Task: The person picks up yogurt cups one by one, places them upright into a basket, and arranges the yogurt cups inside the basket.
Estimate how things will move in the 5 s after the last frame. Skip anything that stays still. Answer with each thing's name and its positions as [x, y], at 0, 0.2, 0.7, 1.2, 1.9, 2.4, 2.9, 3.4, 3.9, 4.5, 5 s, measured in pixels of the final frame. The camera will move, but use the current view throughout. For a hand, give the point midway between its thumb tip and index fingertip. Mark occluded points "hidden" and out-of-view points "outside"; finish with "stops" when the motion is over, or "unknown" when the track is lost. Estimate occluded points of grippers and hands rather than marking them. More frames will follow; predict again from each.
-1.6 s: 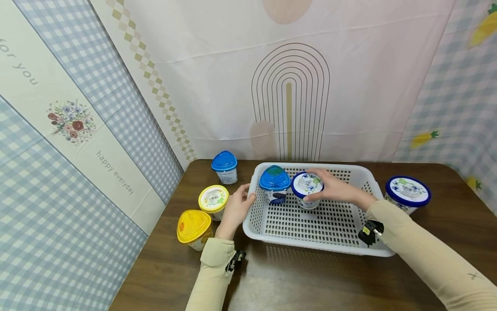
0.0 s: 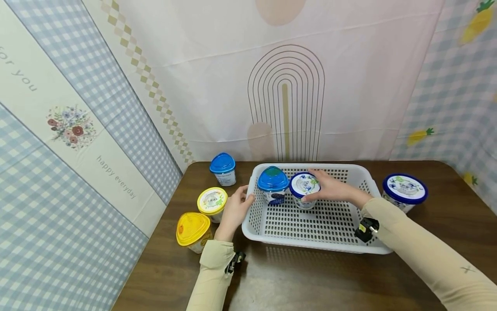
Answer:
right hand: [306, 182] [307, 180] [308, 179] [311, 172] [322, 162] [337, 156] [355, 149] [376, 149] [409, 149] [437, 155] [439, 165]

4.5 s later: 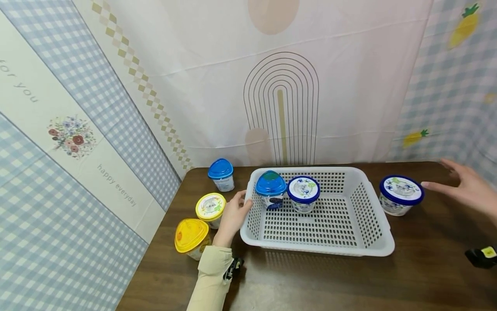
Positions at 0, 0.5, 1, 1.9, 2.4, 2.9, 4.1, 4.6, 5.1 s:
right hand: [438, 169] [439, 180] [434, 191] [420, 197] [418, 197] [414, 193] [403, 189] unknown

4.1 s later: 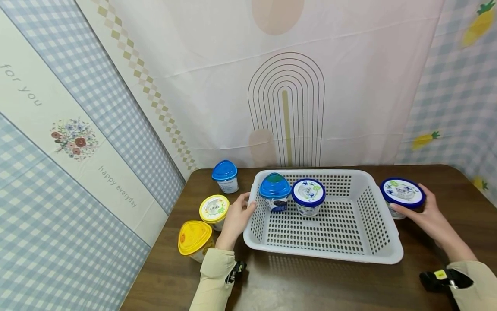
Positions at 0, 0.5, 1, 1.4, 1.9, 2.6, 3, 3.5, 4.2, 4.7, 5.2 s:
yogurt cup with round blue-rimmed white lid: [401, 198] [401, 199] [400, 199] [399, 200] [401, 198] [402, 196] [408, 188] [410, 182] [404, 171] [391, 166] [376, 163]

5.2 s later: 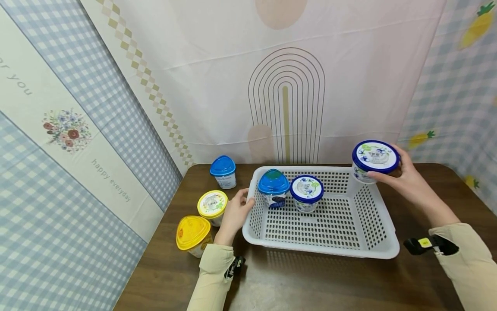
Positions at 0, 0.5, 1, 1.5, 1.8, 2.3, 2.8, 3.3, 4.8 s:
yogurt cup with round blue-rimmed white lid: [374, 161] [364, 165] [361, 168] [355, 170] [353, 171] [350, 175] [348, 178] [345, 182] [340, 185]
right hand: [383, 158] [374, 161] [370, 164] [364, 166] [362, 167] [357, 171] [354, 174] [350, 177] [344, 181]

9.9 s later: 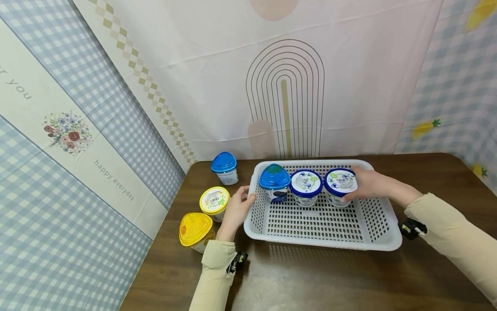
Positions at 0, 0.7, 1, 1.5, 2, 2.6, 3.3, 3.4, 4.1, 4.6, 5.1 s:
left hand: [256, 190] [256, 190] [256, 190] [255, 190] [255, 190] [255, 190] [254, 191] [254, 191] [254, 190] [255, 189] [246, 186]
right hand: [346, 184] [350, 180] [355, 176] [360, 175] [369, 183] [380, 187] stops

